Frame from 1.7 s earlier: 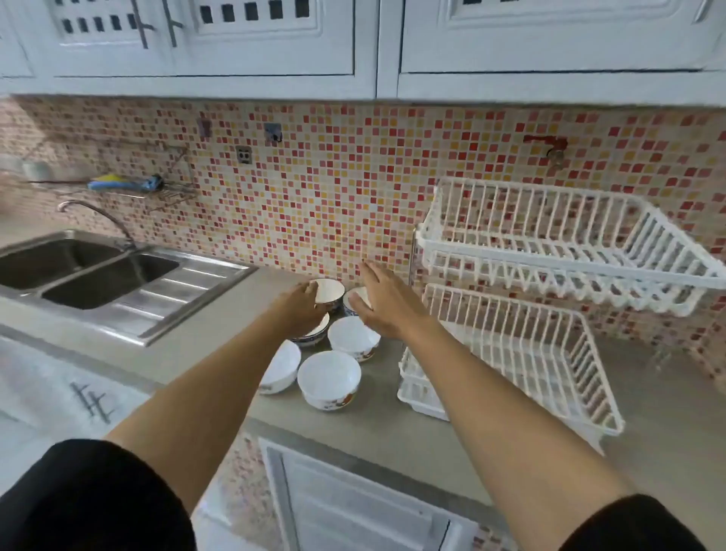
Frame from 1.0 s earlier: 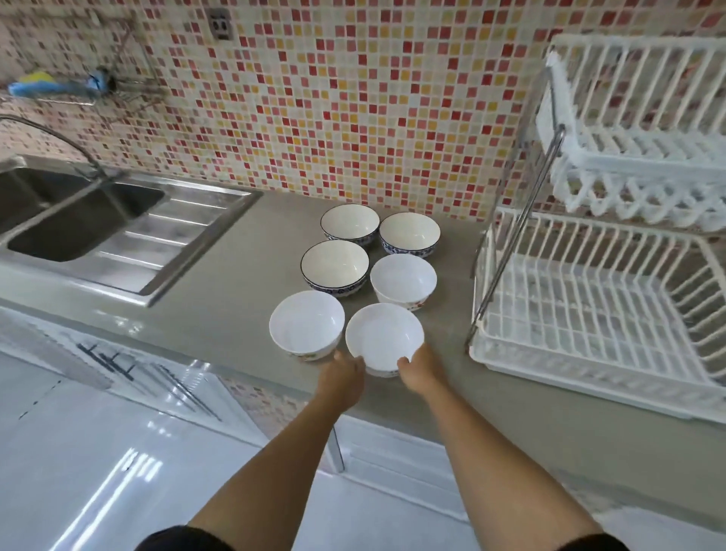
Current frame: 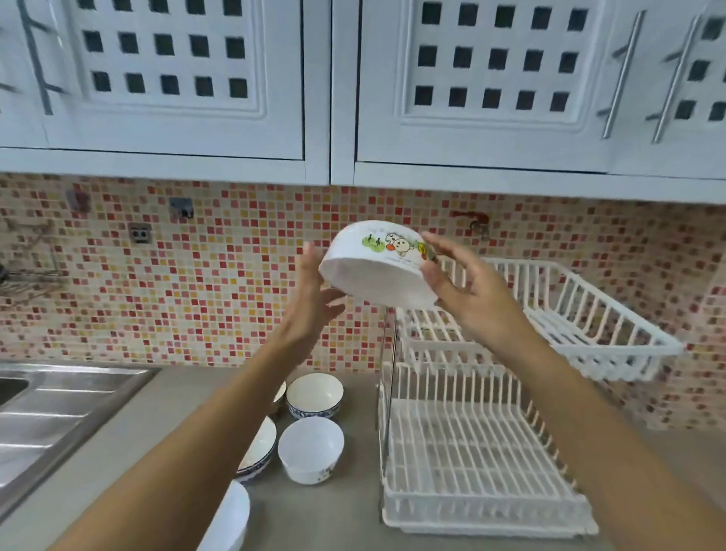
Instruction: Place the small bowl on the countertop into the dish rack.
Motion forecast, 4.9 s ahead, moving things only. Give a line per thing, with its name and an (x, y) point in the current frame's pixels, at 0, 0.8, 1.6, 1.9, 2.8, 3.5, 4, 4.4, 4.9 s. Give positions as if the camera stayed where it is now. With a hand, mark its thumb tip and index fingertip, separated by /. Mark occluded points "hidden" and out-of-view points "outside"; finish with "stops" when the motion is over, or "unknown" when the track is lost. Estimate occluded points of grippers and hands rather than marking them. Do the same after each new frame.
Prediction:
small white bowl with green cartoon print: (380, 265) (458, 299) (453, 306) (448, 310) stops
small white bowl with brown bear print: (228, 519) (228, 519) (228, 519) (228, 519) (211, 523) (248, 373) (398, 245) (462, 258) (451, 290)
left hand: (317, 237)/(350, 247) (461, 321)/(442, 281) (433, 276)/(416, 244) (331, 282)/(315, 257) (170, 535)/(151, 514) (206, 383)/(208, 363) (386, 238)/(366, 225) (471, 275)/(440, 235) (456, 310)/(431, 270)
right hand: (429, 259)/(427, 221) (476, 323)/(460, 276) (455, 286)/(454, 253) (357, 282)/(362, 257) (233, 520)/(249, 492) (279, 368)/(283, 370) (421, 272)/(450, 218) (476, 284)/(497, 229) (462, 321)/(463, 272)

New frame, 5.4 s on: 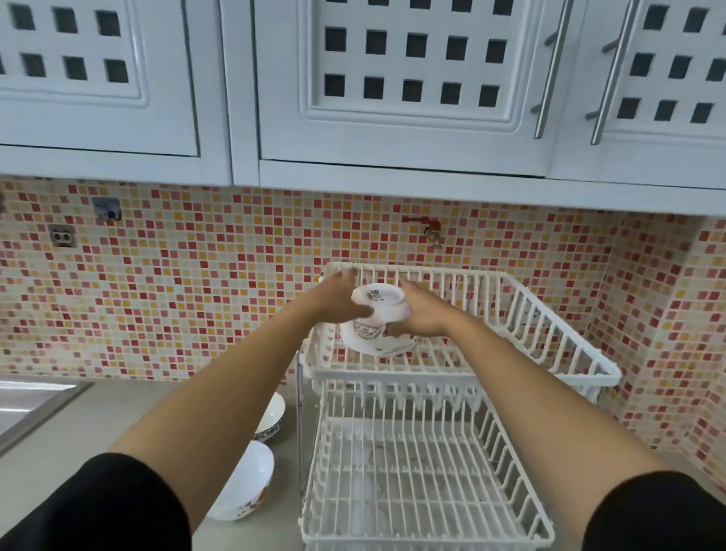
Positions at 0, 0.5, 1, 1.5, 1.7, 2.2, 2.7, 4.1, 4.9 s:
small white bowl with colorful animal print: (244, 482) (244, 482) (233, 479) (248, 487) (249, 489) (222, 502) (222, 341) (387, 321) (381, 327)
left hand: (369, 309)/(351, 265) (192, 320)/(193, 306) (175, 482)/(169, 488) (201, 492)/(191, 493) (204, 506)/(190, 501) (146, 496)/(158, 474) (97, 330)/(160, 326) (386, 370)/(373, 269) (138, 401)/(127, 354)
right hand: (385, 330)/(396, 275) (227, 335)/(246, 289) (227, 451)/(260, 424) (253, 484)/(275, 469) (262, 491)/(273, 476) (234, 499)/(243, 457) (220, 367)/(253, 322) (413, 370)/(412, 275) (162, 436)/(197, 358)

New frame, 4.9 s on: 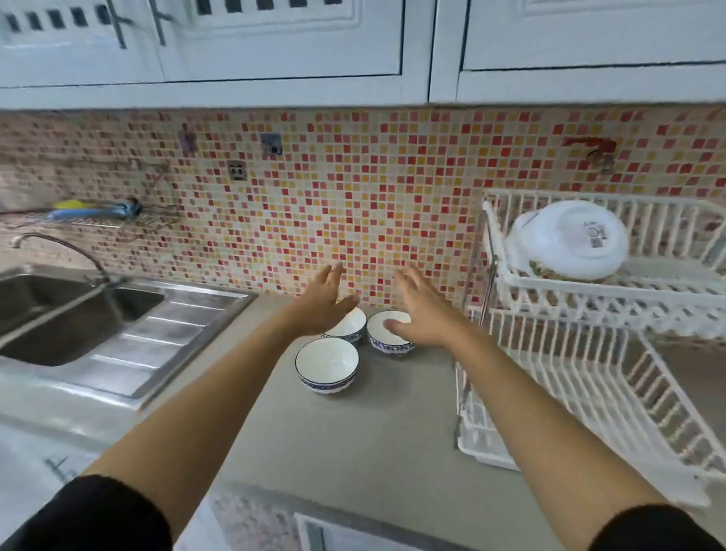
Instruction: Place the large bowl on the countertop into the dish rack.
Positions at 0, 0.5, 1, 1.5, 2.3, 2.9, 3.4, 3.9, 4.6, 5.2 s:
large bowl with blue geometric bands: (327, 365) (325, 358) (328, 365) (323, 339) (530, 155) outside outside (718, 238) (673, 261) (668, 260)
left hand: (359, 293)/(339, 258) (316, 368)/(297, 348) (303, 370)/(294, 348) (286, 348)/(284, 314) (491, 146)/(471, 100) outside outside outside/(693, 212) (678, 290)/(656, 225) (606, 162)/(581, 140)
right hand: (380, 321)/(395, 265) (345, 358)/(371, 338) (353, 366)/(360, 360) (354, 346)/(355, 330) (650, 103)/(625, 110) outside outside outside outside/(694, 224) (634, 170)/(619, 142)

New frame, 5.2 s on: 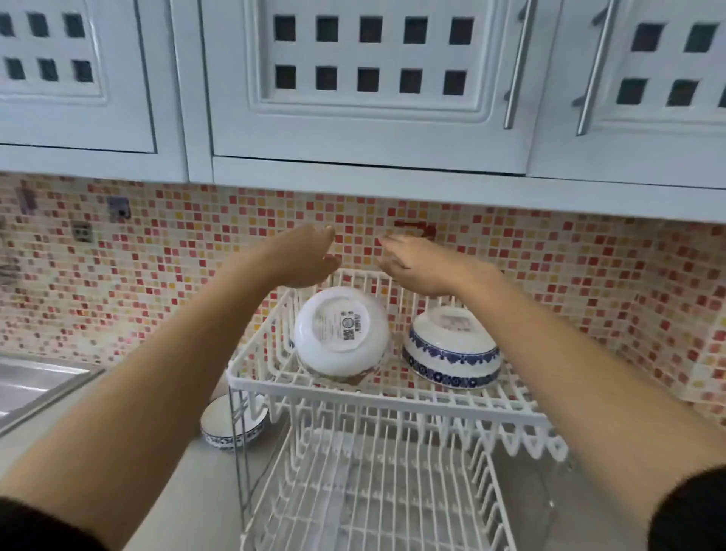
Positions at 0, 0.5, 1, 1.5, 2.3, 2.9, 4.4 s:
large bowl with blue floral pattern: (234, 420) (234, 420) (219, 413) (245, 423) (199, 520) (145, 377) (464, 306)
left hand: (340, 253)/(334, 229) (129, 291)/(125, 286) (162, 410)/(155, 420) (201, 429)/(200, 441) (143, 490)/(157, 487) (69, 341)/(91, 344) (460, 327)/(466, 275)
right hand: (373, 261)/(375, 233) (187, 289)/(208, 273) (217, 394)/(246, 391) (236, 430)/(253, 435) (205, 515)/(217, 492) (87, 373)/(132, 354) (496, 340)/(497, 255)

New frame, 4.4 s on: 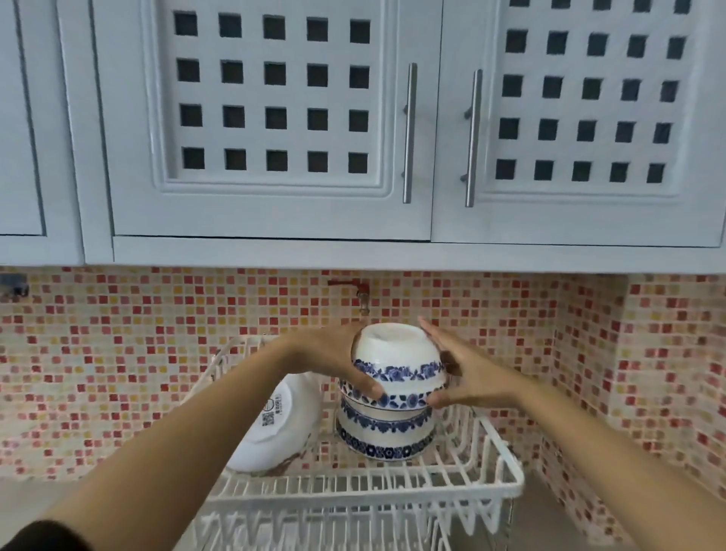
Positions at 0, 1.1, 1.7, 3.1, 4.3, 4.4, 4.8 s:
large bowl with blue floral pattern: (395, 366) (385, 404) stops
large bowl with blue floral pattern: (71, 530) (71, 530) (71, 530) outside (190, 333) (256, 331) (381, 355)
left hand: (384, 397)/(390, 337) (332, 342)/(328, 306) outside/(10, 385) outside (80, 314)/(168, 329) (147, 306)/(229, 323) (363, 408)/(354, 305)
right hand: (420, 406)/(414, 316) (343, 335)/(349, 301) (40, 377)/(85, 354) outside (146, 342)/(215, 295) (218, 347)/(278, 288) (394, 413)/(406, 300)

